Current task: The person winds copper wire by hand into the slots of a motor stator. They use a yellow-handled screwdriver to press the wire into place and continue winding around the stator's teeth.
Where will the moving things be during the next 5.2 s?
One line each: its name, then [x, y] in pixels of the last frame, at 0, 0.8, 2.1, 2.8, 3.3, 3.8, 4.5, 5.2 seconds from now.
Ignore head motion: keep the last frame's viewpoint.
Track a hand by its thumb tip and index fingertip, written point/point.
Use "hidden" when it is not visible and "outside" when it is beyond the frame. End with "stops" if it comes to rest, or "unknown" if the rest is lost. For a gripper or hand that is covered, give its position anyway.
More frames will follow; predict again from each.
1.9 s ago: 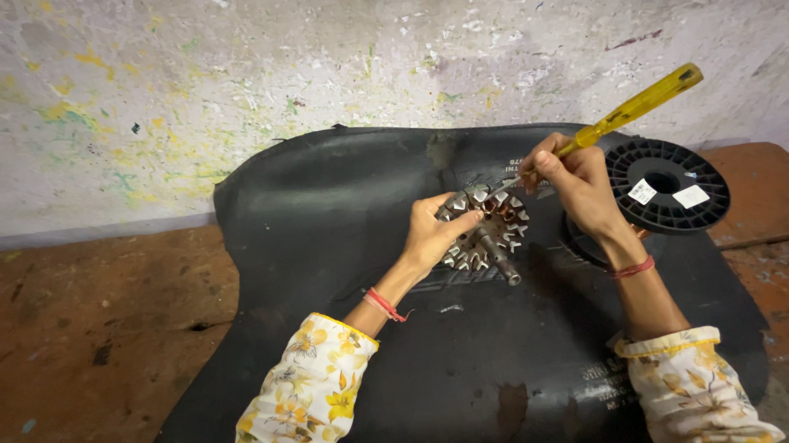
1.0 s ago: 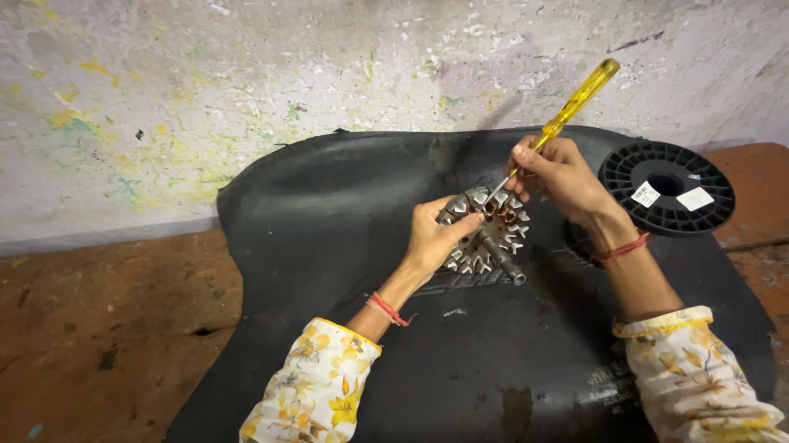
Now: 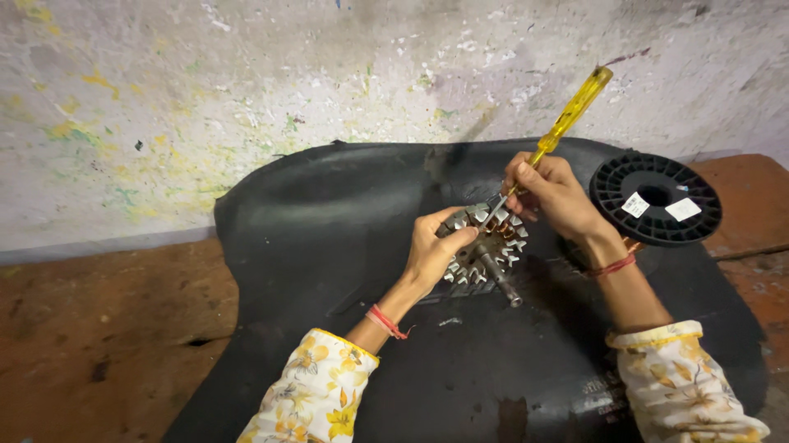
metal motor stator with copper windings: [485, 244] [483, 248] [478, 243] [479, 243] [479, 243] [475, 243] [477, 241] [461, 235]
yellow-handled screwdriver: [545, 146] [504, 164] [586, 275] [593, 251] [595, 240] [563, 282] [571, 173] [566, 225]
left hand: [472, 231]/[479, 216] [481, 227]/[483, 216] [472, 228]/[476, 220] [472, 229]/[475, 222] [473, 230]/[478, 221] [474, 224]/[474, 221] [472, 224]/[472, 221] [451, 214]/[454, 210]
right hand: [521, 164]/[513, 185] [482, 193]/[490, 197] [532, 252]/[521, 247] [530, 235]/[523, 227] [532, 232]/[523, 229] [501, 254]/[505, 246] [545, 190]/[542, 216] [557, 235]/[570, 270]

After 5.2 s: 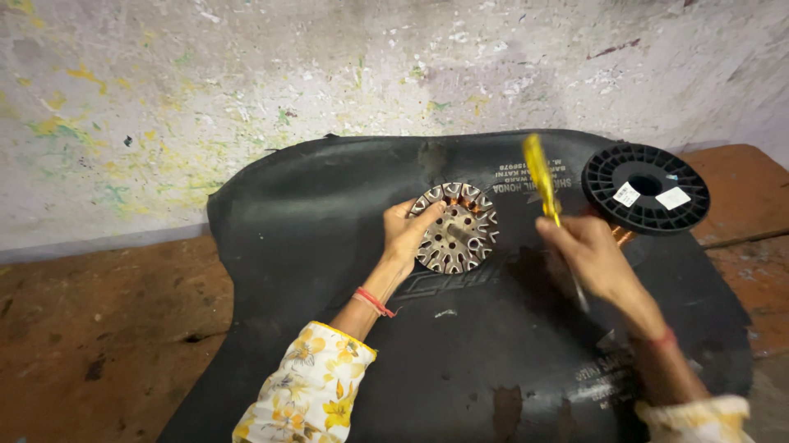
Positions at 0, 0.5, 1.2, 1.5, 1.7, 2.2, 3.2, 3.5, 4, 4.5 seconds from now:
metal motor stator with copper windings: [452, 229] [452, 229] [465, 238] [466, 239] [462, 239] [456, 250] [423, 254] stops
yellow-handled screwdriver: [554, 217] [550, 257] [522, 248] stops
left hand: [442, 208]/[445, 204] [440, 207]/[436, 206] [458, 220]/[456, 219] [455, 221]/[453, 207] [453, 218]/[449, 200] [437, 228]/[429, 204] [402, 232]/[405, 230] stops
right hand: [545, 227]/[558, 261] [547, 268]/[558, 268] [499, 191]/[488, 192] [502, 207]/[494, 198] [498, 214]/[494, 202] [474, 250]/[478, 225] [440, 240]/[437, 217] [431, 236]/[429, 222] stops

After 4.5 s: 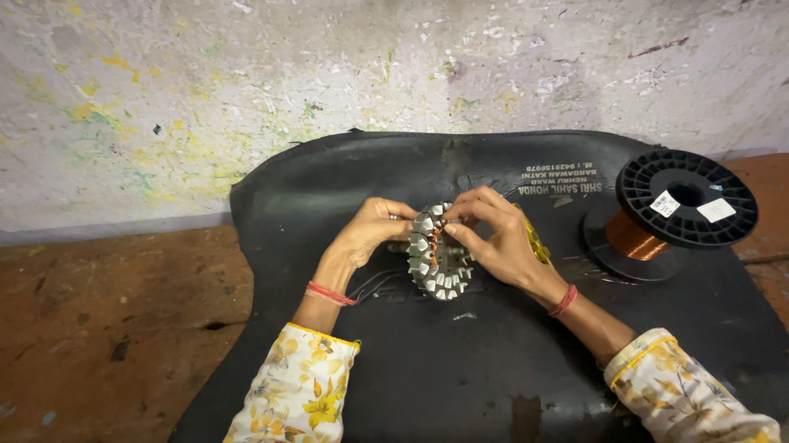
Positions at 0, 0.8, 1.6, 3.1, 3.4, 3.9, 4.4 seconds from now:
yellow-handled screwdriver: [544, 255] [544, 255] [544, 255] [544, 255] [544, 255] [542, 257] [583, 173]
right hand: [450, 228]/[449, 216] [451, 228]/[448, 217] [454, 230]/[451, 213] [451, 224]/[451, 214] [463, 221]/[454, 210] [519, 247]/[546, 235] [574, 160]/[583, 156]

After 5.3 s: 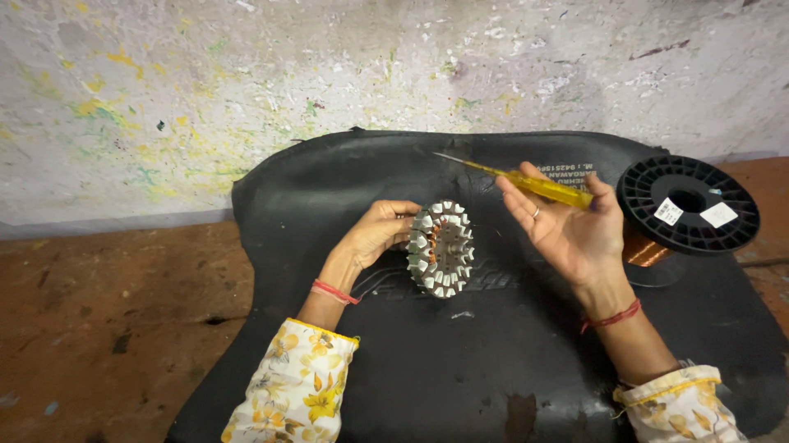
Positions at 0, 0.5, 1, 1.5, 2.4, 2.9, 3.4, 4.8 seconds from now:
yellow-handled screwdriver: [518, 181] [508, 216] [506, 248] [498, 254] [497, 253] [523, 234] [502, 238] hidden
right hand: [585, 179]/[526, 170] [516, 228]/[508, 210] [513, 253]/[508, 240] [494, 260]/[494, 249] [496, 259]/[488, 252] [525, 241]/[515, 229] [501, 243]/[494, 229] [450, 222]/[445, 213]

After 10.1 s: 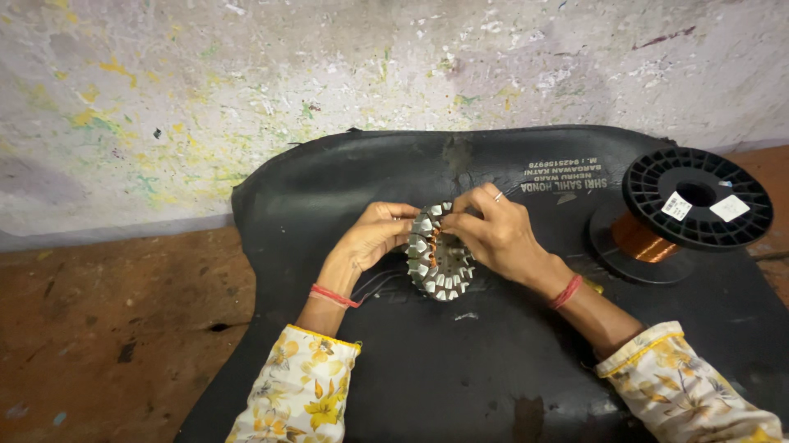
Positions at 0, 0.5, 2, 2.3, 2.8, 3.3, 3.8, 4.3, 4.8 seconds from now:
yellow-handled screwdriver: [595, 287] [595, 287] [497, 250] [487, 251] [496, 250] [487, 253] [488, 248] [525, 239] [525, 242]
right hand: [449, 229]/[445, 221] [499, 218]/[507, 211] [492, 254]/[491, 240] [485, 256]/[485, 245] [493, 253]/[494, 243] [484, 255]/[487, 246] [483, 253]/[484, 243] [494, 237]/[491, 225] [493, 238]/[492, 229]

